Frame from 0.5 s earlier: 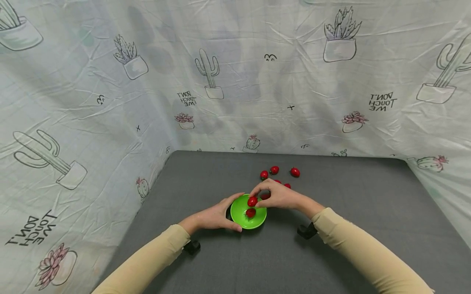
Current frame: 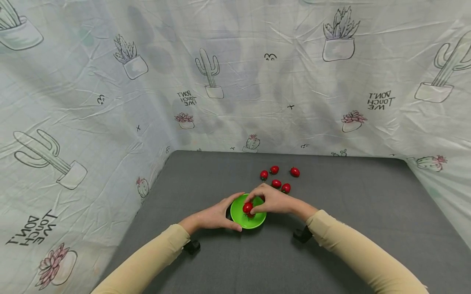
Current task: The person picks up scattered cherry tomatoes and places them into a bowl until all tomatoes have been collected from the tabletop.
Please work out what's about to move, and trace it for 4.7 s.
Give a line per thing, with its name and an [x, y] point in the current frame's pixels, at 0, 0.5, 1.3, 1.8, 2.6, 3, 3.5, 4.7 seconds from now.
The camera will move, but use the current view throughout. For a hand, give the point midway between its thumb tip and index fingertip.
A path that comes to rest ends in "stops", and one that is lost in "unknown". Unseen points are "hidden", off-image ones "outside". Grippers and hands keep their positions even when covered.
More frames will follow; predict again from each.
right hand: [246, 209] [243, 213] [252, 202] [265, 190] [287, 184] [290, 183] [287, 184] [283, 189]

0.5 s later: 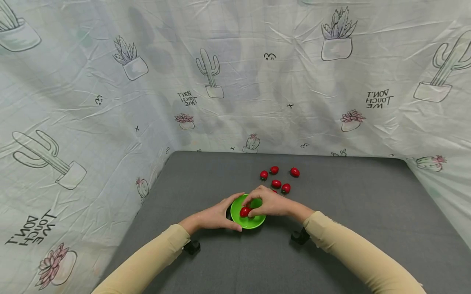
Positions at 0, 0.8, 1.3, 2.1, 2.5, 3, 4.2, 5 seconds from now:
right hand: [243, 212] [252, 201] [266, 189] [287, 182] [290, 181] [287, 183] [284, 188] [282, 188]

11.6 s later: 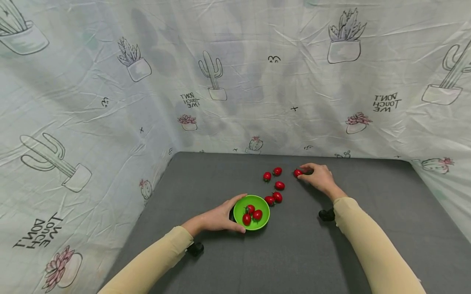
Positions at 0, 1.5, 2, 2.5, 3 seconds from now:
red cherry tomato: [298, 173] [299, 174] [301, 174] [295, 173] [284, 180]
right hand: [299, 172] [298, 175] [299, 174] [293, 175] [281, 183]

